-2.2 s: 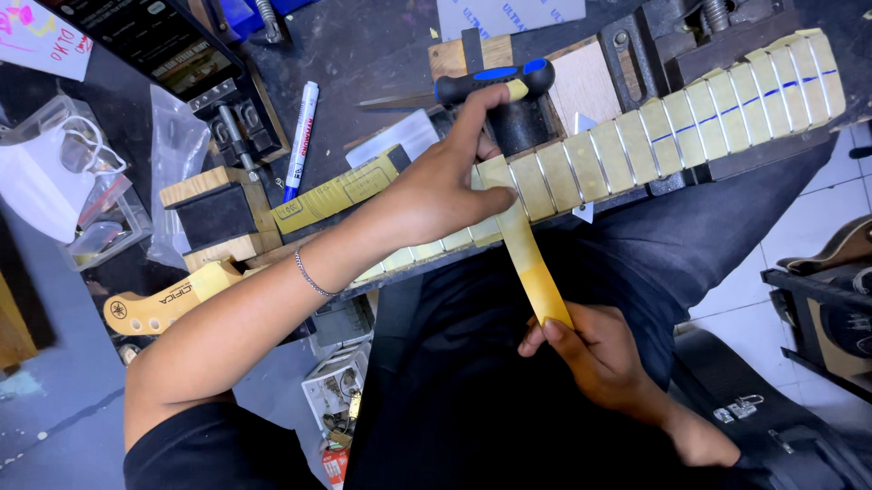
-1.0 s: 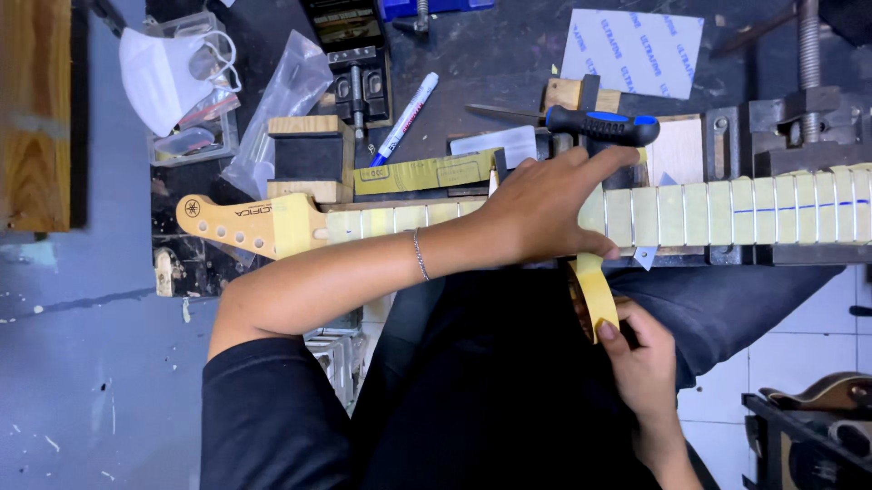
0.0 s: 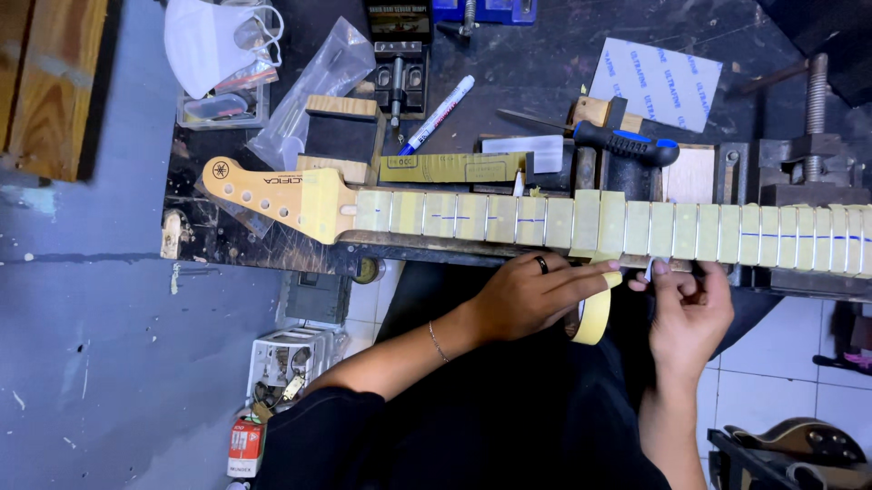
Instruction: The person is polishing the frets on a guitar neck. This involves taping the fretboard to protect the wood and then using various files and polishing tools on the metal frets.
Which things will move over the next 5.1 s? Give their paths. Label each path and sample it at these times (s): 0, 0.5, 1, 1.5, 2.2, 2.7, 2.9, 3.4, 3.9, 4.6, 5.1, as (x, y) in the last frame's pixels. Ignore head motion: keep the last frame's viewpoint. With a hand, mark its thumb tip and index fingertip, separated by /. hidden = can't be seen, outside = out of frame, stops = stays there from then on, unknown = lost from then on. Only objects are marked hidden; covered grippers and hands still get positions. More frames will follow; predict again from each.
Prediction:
yellow masking tape roll: (591, 313) (595, 310) (598, 310) (599, 311) (600, 314) (599, 315) (600, 315) (599, 313) (600, 313) (585, 334) (570, 356)
snap-off cutter blade: (653, 268) (692, 334) (638, 266) (637, 264) (634, 259) (629, 262) (630, 262) (616, 257) (626, 261) (692, 290) (716, 288)
left hand: (575, 290)/(609, 279) (584, 292)/(598, 286) (589, 294)/(596, 293) (593, 293)/(600, 293) (594, 295)/(600, 293) (594, 294)/(599, 293) (594, 294)/(599, 293) (596, 293)/(600, 292) (594, 294)/(601, 295) (580, 307)/(582, 306) (594, 341)/(587, 310)
right hand: (662, 265)/(679, 262) (690, 354)/(705, 334) (667, 277)/(655, 269) (671, 279)/(654, 263) (681, 274)/(656, 256) (676, 278)/(648, 259) (677, 275)/(648, 258) (656, 269)/(633, 254) (675, 275)/(646, 257) (715, 302)/(714, 295) (722, 306)/(733, 298)

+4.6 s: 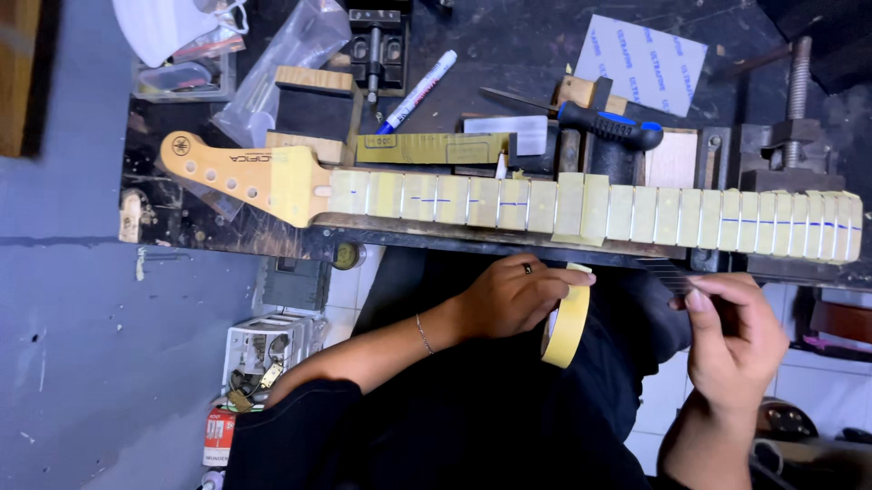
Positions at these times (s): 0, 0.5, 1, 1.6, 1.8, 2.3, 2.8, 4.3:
yellow masking tape roll: (565, 324) (549, 346) (547, 350) (455, 347) (145, 242) (167, 196) (187, 188) (187, 188)
snap-off cutter blade: (672, 279) (694, 277) (676, 276) (684, 274) (674, 271) (663, 265) (518, 252) (542, 66)
left hand: (562, 297)/(563, 296) (574, 331)/(568, 300) (562, 315)/(594, 297) (444, 287)/(446, 277) (135, 250)/(86, 232) (149, 225)/(101, 201) (252, 220)/(224, 187) (544, 68)/(552, 20)
right hand: (694, 292)/(693, 285) (700, 295)/(710, 287) (681, 292)/(691, 285) (688, 293)/(699, 287) (679, 288)/(689, 281) (668, 285)/(678, 278) (547, 267)/(544, 250) (595, 230)/(606, 142)

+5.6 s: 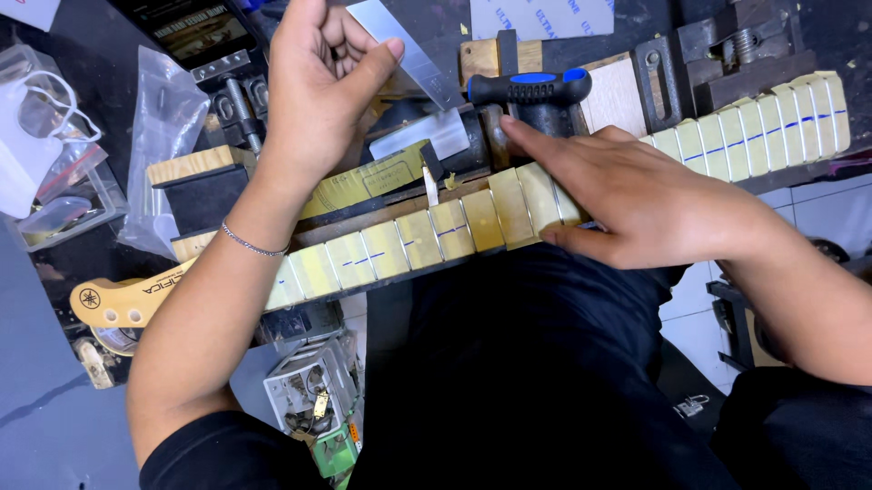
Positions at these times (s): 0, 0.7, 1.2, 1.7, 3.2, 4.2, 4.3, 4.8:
snap-off cutter blade: (406, 54) (407, 61) (413, 71) (420, 75) (417, 81) (449, 137) (453, 144) (464, 174)
left hand: (397, 41)/(377, 11) (402, 48)/(375, 49) (409, 57)/(388, 25) (415, 61)/(392, 21) (414, 66)/(391, 14) (443, 138)/(434, 57) (438, 134)/(430, 50) (425, 144)/(420, 55)
right hand: (548, 238)/(507, 121) (530, 183)/(505, 94) (533, 192)/(504, 107) (551, 243)/(497, 144) (545, 241)/(543, 254) (453, 173)/(456, 92) (455, 179)/(459, 93) (468, 199)/(468, 129)

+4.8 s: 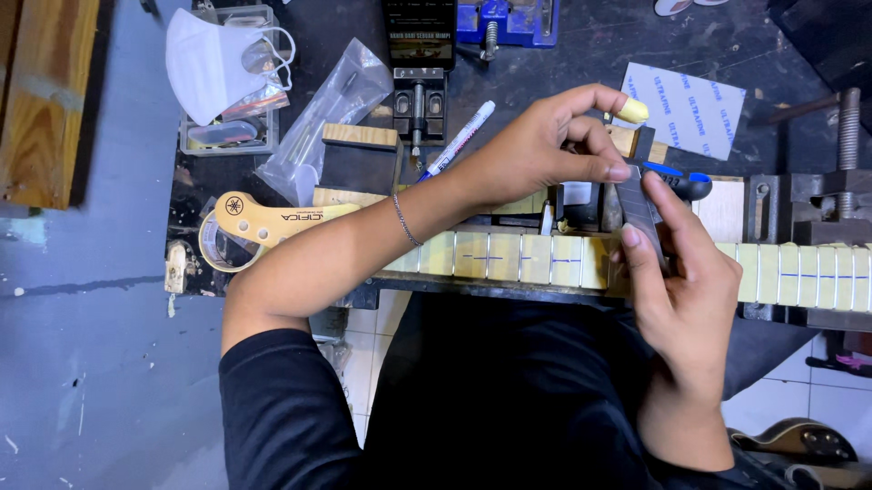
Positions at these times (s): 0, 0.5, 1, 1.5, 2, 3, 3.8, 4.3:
snap-off cutter blade: (636, 211) (643, 218) (635, 217) (633, 216) (641, 210) (636, 206) (630, 221) (624, 228)
left hand: (624, 176)/(637, 115) (622, 178)/(637, 122) (618, 180)/(635, 131) (615, 177)/(632, 130) (618, 174)/(635, 131) (615, 176)/(634, 131) (614, 195)/(633, 151) (610, 209)/(636, 162)
right hand: (631, 231)/(651, 179) (641, 238)/(657, 191) (626, 240)/(649, 189) (630, 240)/(644, 184) (643, 243)/(655, 186) (641, 233)/(642, 177) (637, 246)/(632, 190) (625, 253)/(619, 200)

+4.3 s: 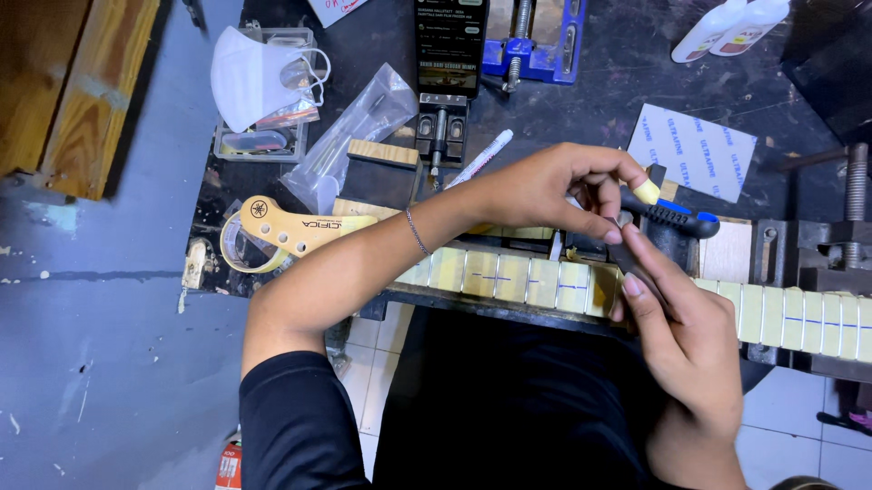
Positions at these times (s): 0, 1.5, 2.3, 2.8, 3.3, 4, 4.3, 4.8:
snap-off cutter blade: (631, 259) (631, 266) (706, 308) (698, 312) (690, 300) (681, 300) (680, 299) (684, 312)
left hand: (619, 240)/(645, 197) (625, 245)/(656, 203) (628, 211)/(639, 192) (680, 273)/(696, 249) (673, 256)/(695, 237) (676, 259)/(692, 242) (681, 256)/(700, 235) (682, 255)/(700, 235)
right hand: (631, 283)/(627, 232) (640, 302)/(642, 252) (717, 346)/(725, 300) (709, 351)/(717, 304) (702, 339)/(705, 294) (688, 337)/(695, 294) (688, 337)/(693, 294) (692, 354)/(699, 310)

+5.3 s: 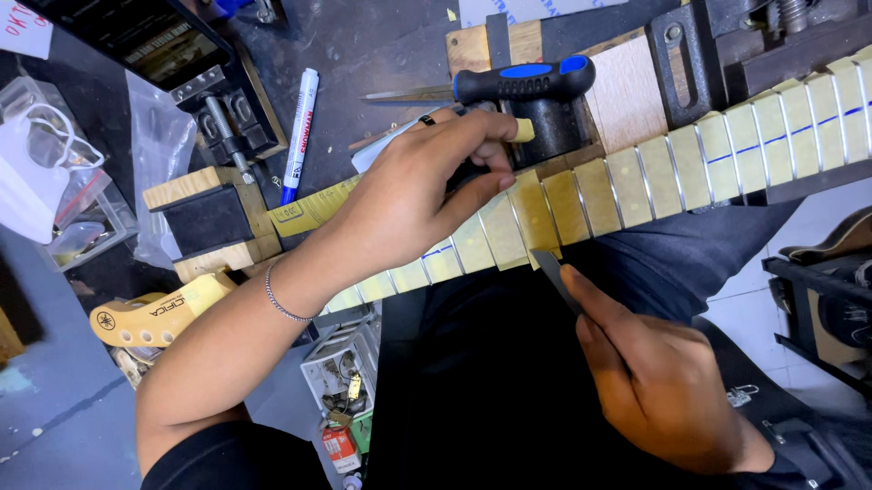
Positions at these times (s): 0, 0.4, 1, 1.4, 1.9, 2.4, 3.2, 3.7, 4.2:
snap-off cutter blade: (555, 275) (552, 272) (554, 273) (545, 298) (595, 282) (587, 272) (582, 221) (522, 155) (519, 167)
left hand: (507, 176)/(515, 139) (508, 175)/(514, 141) (505, 175)/(514, 140) (513, 187)/(519, 150) (549, 257)/(580, 244) (530, 233)/(551, 173) (482, 205)/(489, 145) (484, 220)/(473, 184) (485, 205)/(503, 167)
right hand: (586, 328)/(573, 271) (587, 343)/(567, 291) (594, 325)/(576, 276) (592, 351)/(566, 302) (636, 323)/(620, 281) (621, 316)/(599, 266) (620, 190)/(628, 252) (516, 77)/(593, 152) (511, 83)/(588, 150)

